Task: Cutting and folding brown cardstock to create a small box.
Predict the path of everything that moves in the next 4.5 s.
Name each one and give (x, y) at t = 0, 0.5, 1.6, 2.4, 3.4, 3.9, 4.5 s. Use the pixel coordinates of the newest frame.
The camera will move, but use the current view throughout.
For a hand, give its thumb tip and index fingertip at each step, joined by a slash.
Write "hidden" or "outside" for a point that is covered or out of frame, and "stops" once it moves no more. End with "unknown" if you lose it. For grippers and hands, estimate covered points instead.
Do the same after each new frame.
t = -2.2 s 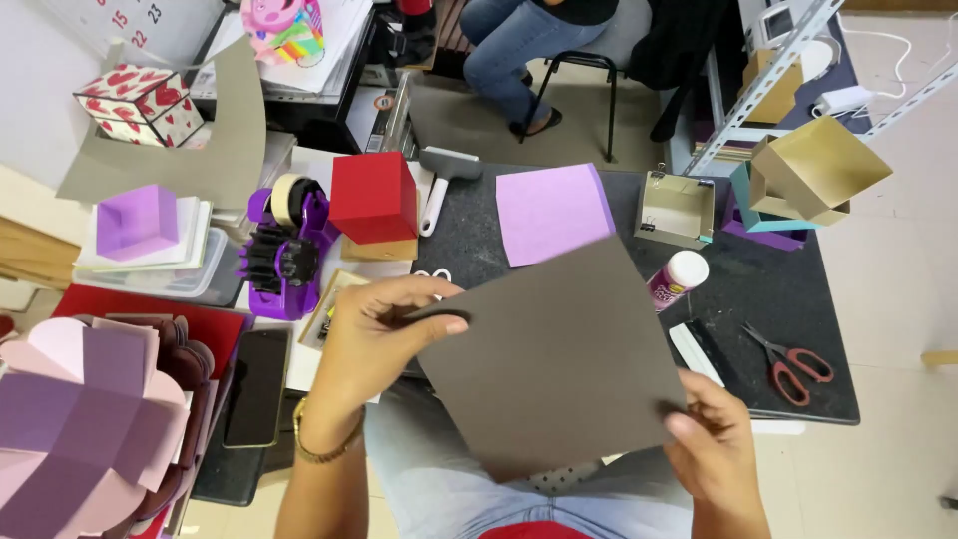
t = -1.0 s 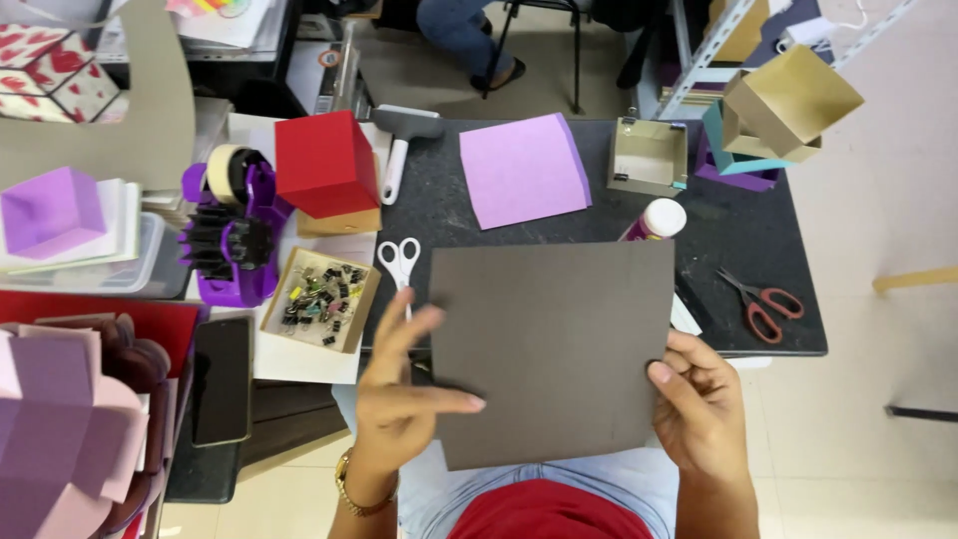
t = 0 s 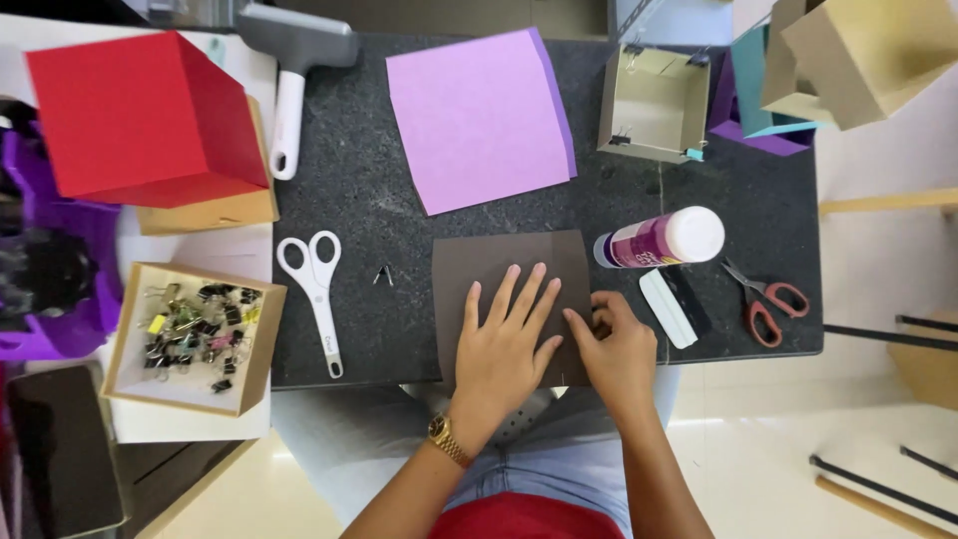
brown cardstock sheet: (506, 304) (528, 356) (478, 485) (410, 493) (407, 517) (411, 529) outside
red-handled scissors: (763, 301) (763, 301) outside outside outside outside outside
left hand: (561, 336)/(559, 281) (502, 340)/(386, 247) outside outside outside outside outside
right hand: (570, 315)/(590, 305) (612, 359)/(619, 341) outside outside outside outside outside

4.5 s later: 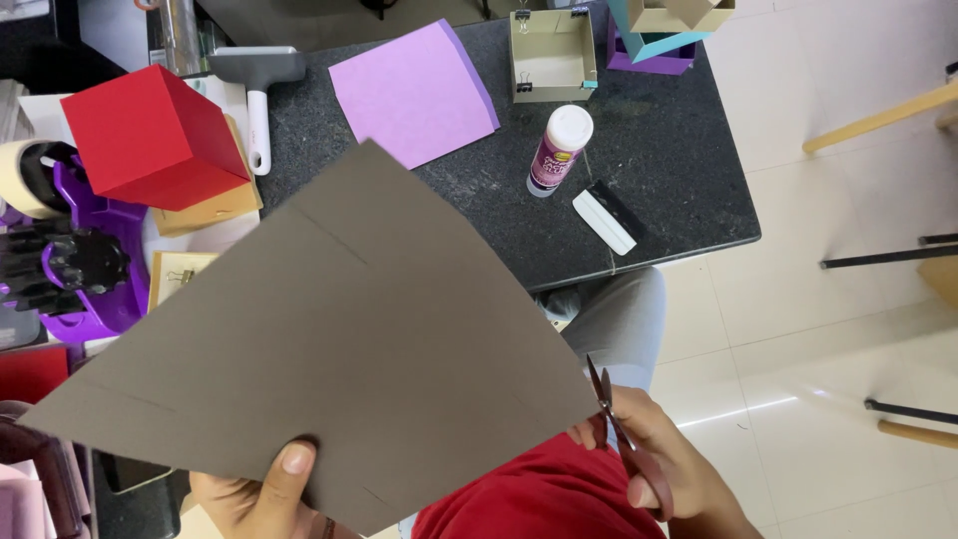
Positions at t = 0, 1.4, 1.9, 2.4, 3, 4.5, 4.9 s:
brown cardstock sheet: (341, 347) (380, 366) (380, 362) (407, 359) (442, 271) (406, 310) (398, 324)
red-handled scissors: (621, 434) (619, 438) (614, 429) (652, 381) (642, 328) (591, 398) (585, 400)
left hand: (300, 444)/(234, 381) (332, 435)/(295, 379) (333, 426)/(299, 370) (349, 423)/(349, 404) (363, 357)/(383, 324) (352, 388)/(334, 344) (346, 401)/(339, 370)
right hand: (644, 491)/(577, 445) (633, 484)/(557, 414) (626, 471)/(584, 441) (657, 419)/(597, 380) (603, 348)/(601, 318) (595, 421)/(567, 359) (577, 417)/(550, 416)

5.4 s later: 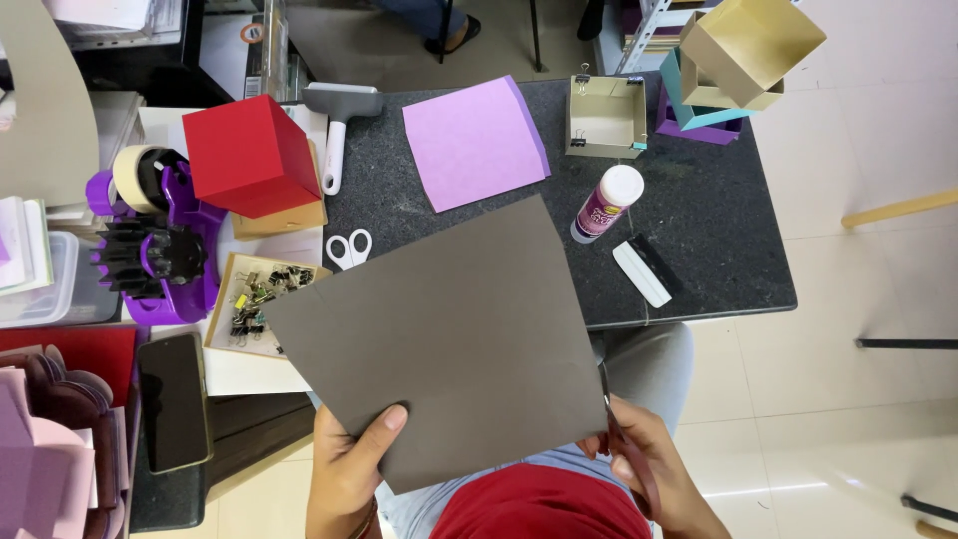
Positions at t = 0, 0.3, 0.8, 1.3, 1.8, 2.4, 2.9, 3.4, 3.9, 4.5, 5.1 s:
brown cardstock sheet: (449, 344) (449, 343) (445, 339) (481, 375) (471, 266) (445, 269) (440, 266) (432, 263) (426, 262) (427, 262) (438, 266)
red-handled scissors: (620, 437) (620, 434) (662, 391) (693, 373) (685, 385) (606, 467) (600, 463) (597, 465) (594, 465) (593, 465) (588, 479)
left hand: (397, 412)/(392, 380) (397, 408)/(392, 372) (401, 409)/(399, 381) (461, 460)/(448, 426) (442, 387)/(421, 339) (425, 413)/(392, 377) (418, 411)/(384, 375) (411, 409)/(378, 373) (406, 413)/(368, 374) (407, 412)/(372, 379) (368, 401)/(350, 359)
right hand: (615, 457)/(596, 454) (611, 451)/(593, 459) (653, 409)/(639, 431) (635, 393)/(664, 380) (649, 430)/(653, 402) (598, 510)/(560, 466) (603, 515)/(592, 488) (593, 518)/(576, 490) (589, 520)/(593, 497) (587, 514)/(595, 502) (584, 525)/(563, 500)

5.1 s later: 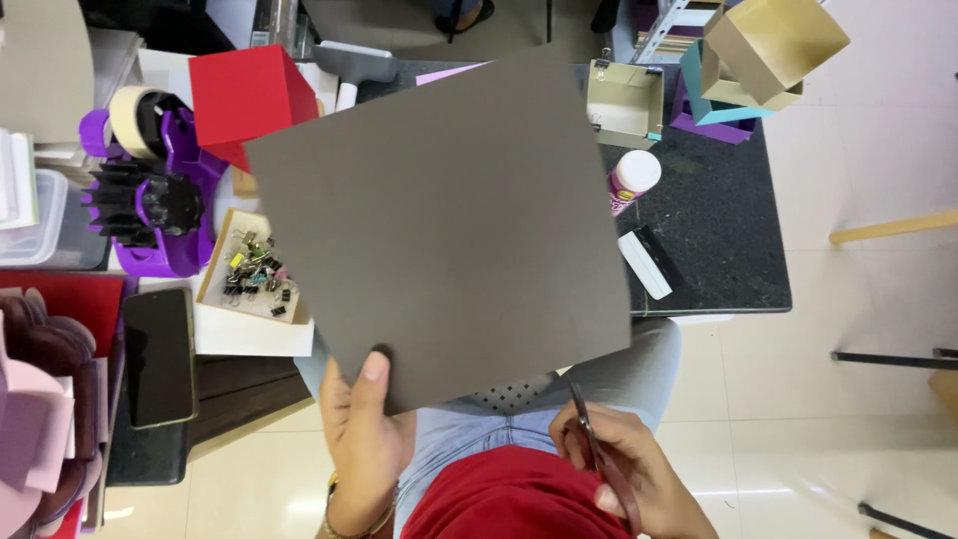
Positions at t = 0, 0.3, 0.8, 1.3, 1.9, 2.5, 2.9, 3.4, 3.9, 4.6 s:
brown cardstock sheet: (454, 232) (532, 221) (529, 212) (523, 212) (515, 208) (572, 258) (587, 384) (463, 281) (465, 207) (508, 170)
red-handled scissors: (596, 449) (539, 471) (538, 475) (535, 470) (534, 467) (778, 373) (793, 350) (613, 367) (543, 442) (563, 449)
left hand: (374, 361)/(357, 319) (434, 357)/(438, 319) (443, 365)/(443, 408) (440, 365)/(456, 396) (441, 365)/(435, 409) (511, 388)/(518, 339) (482, 427)/(520, 393) (507, 334)/(500, 323) (453, 322)/(461, 280) (476, 309)/(493, 290)
right hand: (594, 490)/(567, 470) (543, 526)/(536, 497) (532, 526)/(541, 510) (527, 519)/(543, 504) (525, 509)/(542, 500) (739, 383)/(717, 390) (724, 363)/(744, 362) (554, 371)/(584, 377) (553, 494)/(552, 480) (581, 507)/(575, 496)

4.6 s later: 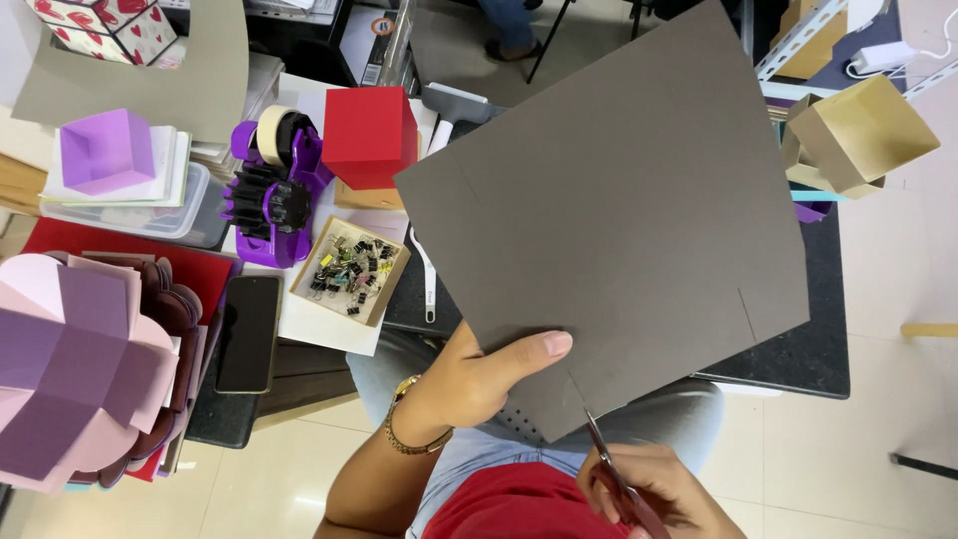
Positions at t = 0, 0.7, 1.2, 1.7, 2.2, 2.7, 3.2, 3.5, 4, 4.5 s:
brown cardstock sheet: (606, 225) (600, 224) (598, 221) (568, 243) (614, 394) (624, 359) (553, 329) (534, 315) (531, 252) (528, 261)
red-handled scissors: (614, 476) (617, 481) (616, 477) (700, 438) (739, 389) (756, 405) (760, 422) (737, 433) (677, 471) (652, 473)
left hand: (560, 336)/(576, 322) (553, 337)/(568, 324) (554, 338)/(572, 328) (539, 339)/(542, 291) (568, 431)/(589, 407) (612, 429)/(577, 421) (554, 398)/(525, 376) (534, 368)/(545, 384) (568, 327)/(580, 343) (576, 355)/(590, 380)
right hand: (630, 527)/(616, 524) (627, 531)/(623, 528) (623, 530)/(623, 523) (700, 481)/(679, 461) (690, 394)/(707, 398) (694, 395)/(722, 400) (704, 415)/(718, 429) (688, 435)/(702, 442) (680, 487)/(617, 466) (651, 502)/(625, 504)

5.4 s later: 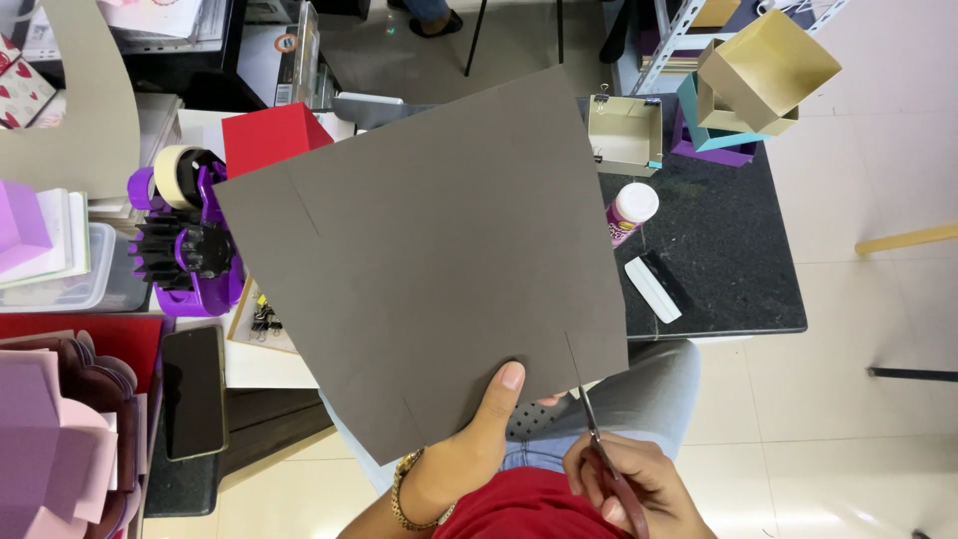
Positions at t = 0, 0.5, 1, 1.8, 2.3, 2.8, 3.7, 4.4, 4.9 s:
brown cardstock sheet: (442, 262) (417, 268) (422, 274) (405, 291) (450, 287) (528, 308) (521, 294) (513, 293) (512, 292)
red-handled scissors: (609, 467) (618, 450) (635, 450) (630, 447) (722, 271) stops
left hand: (516, 365)/(546, 380) (491, 363)/(472, 399) (501, 377)/(492, 360) (499, 393)/(474, 357) (497, 358)/(468, 335) (539, 357)/(524, 350) (552, 300)/(555, 265) stops
right hand: (603, 503)/(596, 506) (617, 498)/(589, 486) (643, 489)/(608, 483) (633, 483)/(610, 487) (727, 285)/(731, 281) (591, 309)/(585, 293) (568, 284)/(576, 286) (551, 290)/(563, 294) (568, 299)/(560, 276)

